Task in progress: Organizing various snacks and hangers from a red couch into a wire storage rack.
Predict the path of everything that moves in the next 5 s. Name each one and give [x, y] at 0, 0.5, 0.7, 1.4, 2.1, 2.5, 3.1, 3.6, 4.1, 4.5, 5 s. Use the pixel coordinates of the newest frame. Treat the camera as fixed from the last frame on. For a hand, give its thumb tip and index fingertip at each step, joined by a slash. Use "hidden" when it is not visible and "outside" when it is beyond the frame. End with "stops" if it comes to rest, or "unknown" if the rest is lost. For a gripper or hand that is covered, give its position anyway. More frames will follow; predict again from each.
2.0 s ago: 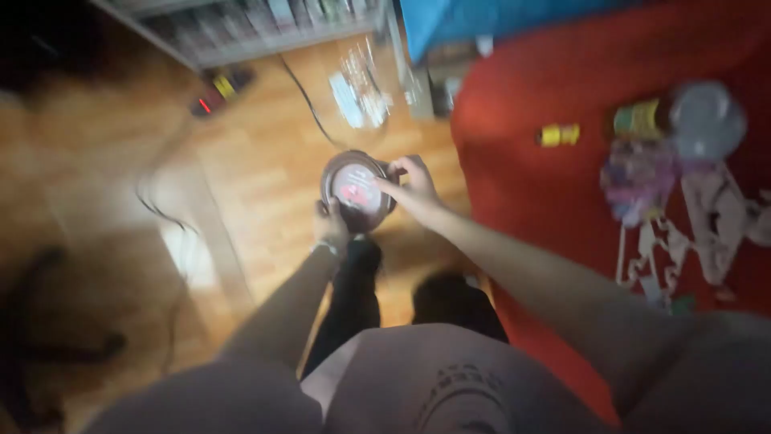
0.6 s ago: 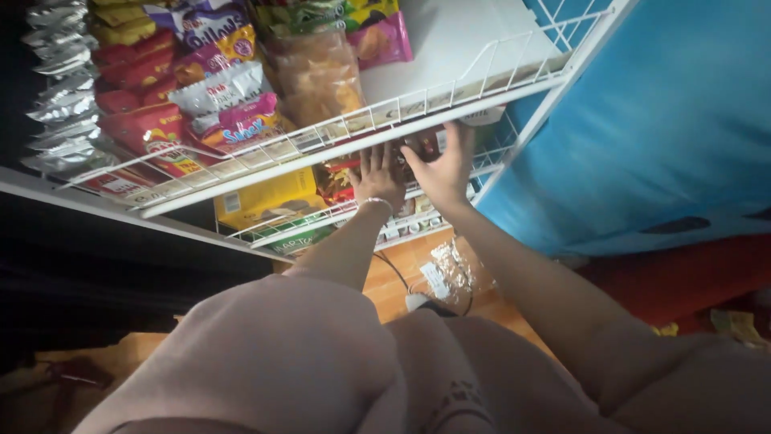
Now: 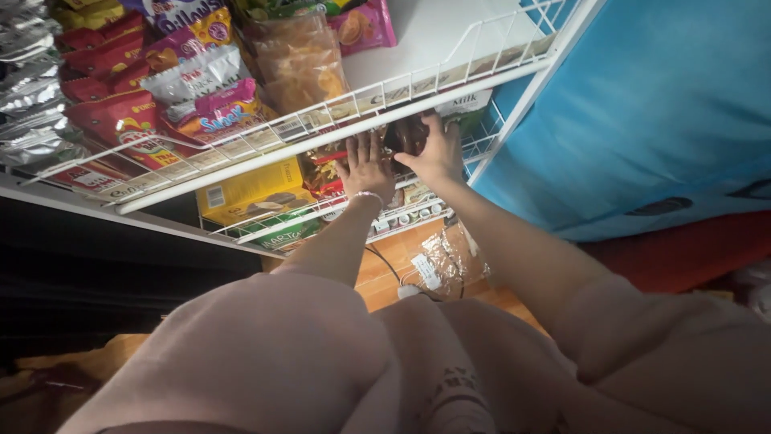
round brown plastic tub: [407, 137] [426, 134] [427, 136] stops
left hand: [386, 161]/[376, 134] [416, 130]/[405, 133] [411, 127]/[406, 132] [485, 208]/[473, 167] [566, 415]/[556, 414] outside outside outside outside outside outside
right hand: [400, 155]/[426, 120] [453, 103]/[501, 74] [435, 97]/[483, 64] [493, 244]/[502, 217] outside outside outside outside outside outside outside

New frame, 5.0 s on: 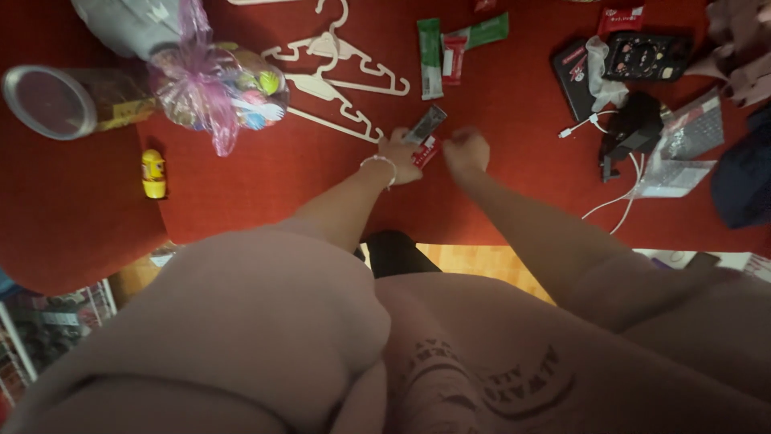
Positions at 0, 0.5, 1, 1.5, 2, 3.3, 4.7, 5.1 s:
dark grey stick sachet: [424, 125] [421, 124] [354, 140] [248, 262] [57, 406] hidden hidden hidden
green and white stick sachet: [430, 57] [437, 50] [345, 126] [209, 289] outside outside outside outside
small yellow-lidded jelly cup: [453, 151] [428, 155] [398, 160] [248, 293] outside outside hidden outside
left hand: [421, 176]/[418, 152] [419, 159]/[419, 160] [325, 132]/[319, 133] [158, 282]/[179, 277] outside outside outside outside
right hand: [448, 143]/[454, 137] [423, 92]/[434, 90] [378, 141]/[376, 134] [217, 299]/[222, 283] outside outside outside outside

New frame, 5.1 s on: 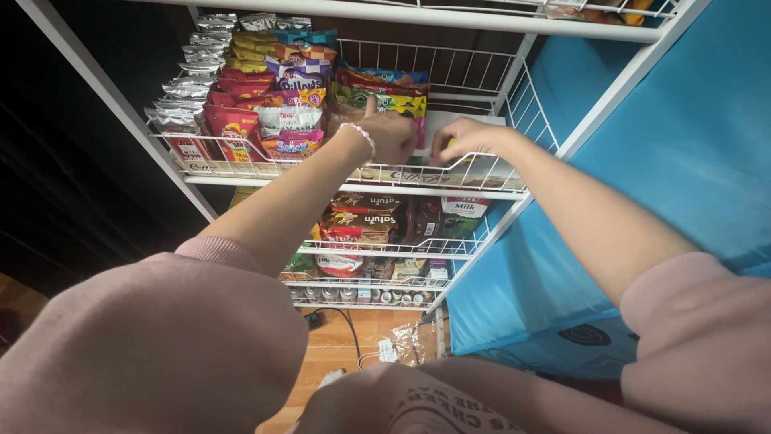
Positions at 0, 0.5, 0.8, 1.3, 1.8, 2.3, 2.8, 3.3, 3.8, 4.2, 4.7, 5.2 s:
small yellow-lidded jelly cup: [451, 143] [469, 156] [461, 147] [528, 203] outside outside outside outside outside outside outside outside
left hand: [405, 155]/[407, 156] [407, 158]/[414, 157] [410, 146]/[412, 148] [504, 264]/[508, 257] [527, 374]/[538, 375] outside outside outside outside outside outside outside
right hand: [434, 163]/[428, 152] [431, 167]/[425, 155] [436, 142]/[429, 132] [499, 188]/[499, 193] outside/[580, 430] outside outside outside outside outside outside outside

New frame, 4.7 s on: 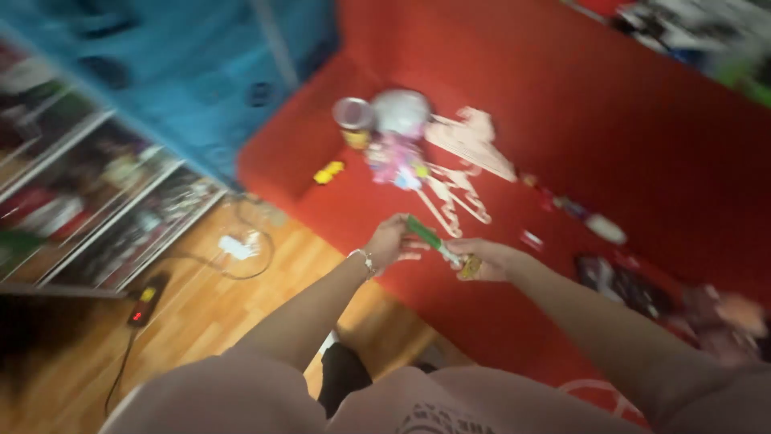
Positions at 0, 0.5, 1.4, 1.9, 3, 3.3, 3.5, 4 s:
green and white stick sachet: [431, 240] [185, 230] outside outside hidden hidden hidden hidden
small yellow-lidded jelly cup: [467, 265] [216, 225] hidden hidden outside [30, 109] [189, 205] [409, 317]
left hand: [415, 222]/[420, 221] [159, 243]/[155, 235] outside outside outside outside [142, 202]/[154, 198] [353, 287]/[357, 291]
right hand: [446, 247]/[444, 251] [175, 220]/[184, 222] outside outside outside [17, 97]/[5, 81] [182, 193]/[177, 191] [418, 305]/[410, 305]

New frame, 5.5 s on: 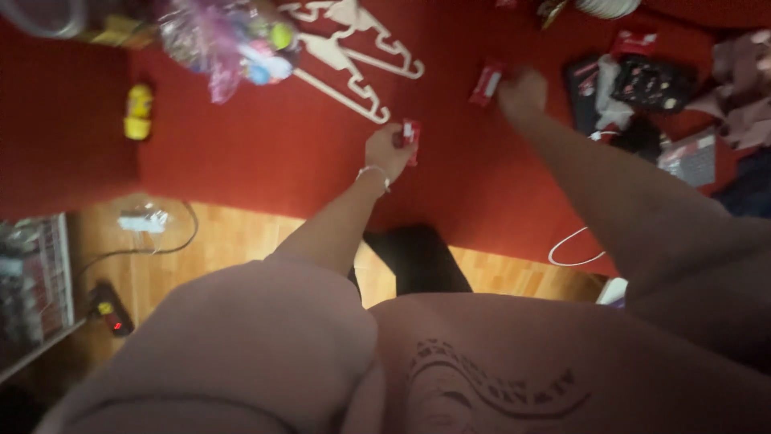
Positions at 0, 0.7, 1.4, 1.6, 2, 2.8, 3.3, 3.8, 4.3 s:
small red snack packet: [410, 141] [396, 151] [428, 121] [423, 112] [421, 97] [448, 22] [459, 62] [531, 52] [545, 36]
small red snack packet: [487, 84] [431, 149] [431, 118] [440, 109] [421, 104] [442, 45] [451, 79] [511, 70] [519, 57]
small red snack packet: outside outside outside outside outside [497, 0] [456, 75] [515, 67] [524, 55]
left hand: [414, 145]/[409, 137] [408, 149]/[403, 134] [449, 122]/[423, 99] [422, 98]/[416, 95] [433, 101]/[415, 97] [443, 39]/[450, 6] [476, 59]/[478, 58] [524, 51]/[526, 40] [530, 42]/[532, 35]
right hand: [510, 83]/[507, 78] [432, 127]/[426, 123] [439, 99]/[448, 93] [455, 92]/[455, 85] [440, 114]/[440, 106] [495, 17]/[498, 18] [475, 73]/[478, 45] [644, 40]/[635, 44] [617, 32]/[666, 20]

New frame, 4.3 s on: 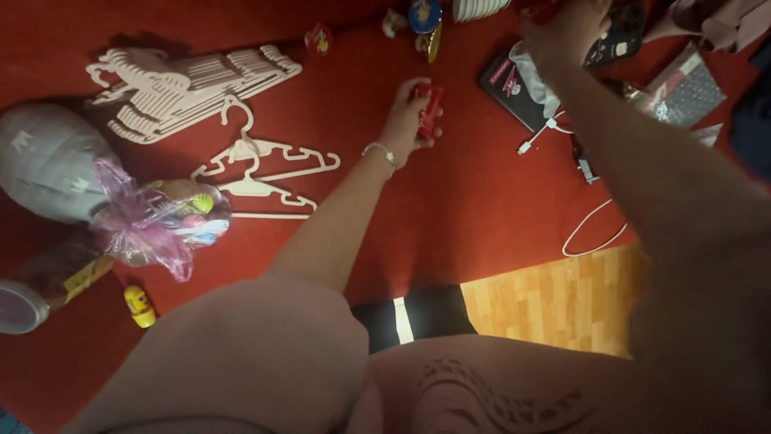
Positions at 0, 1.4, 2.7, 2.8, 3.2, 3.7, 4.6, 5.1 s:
small red snack packet: [428, 111] outside outside outside outside outside outside outside
small red snack packet: [429, 110] outside outside outside outside outside outside outside
small red snack packet: [431, 108] outside outside outside outside outside outside outside
red KitKat packet: [542, 12] outside outside outside outside outside outside outside
left hand: [429, 96]/[431, 83] outside outside outside outside outside outside outside
right hand: [525, 19]/outside outside/[171, 426] outside outside outside outside outside outside

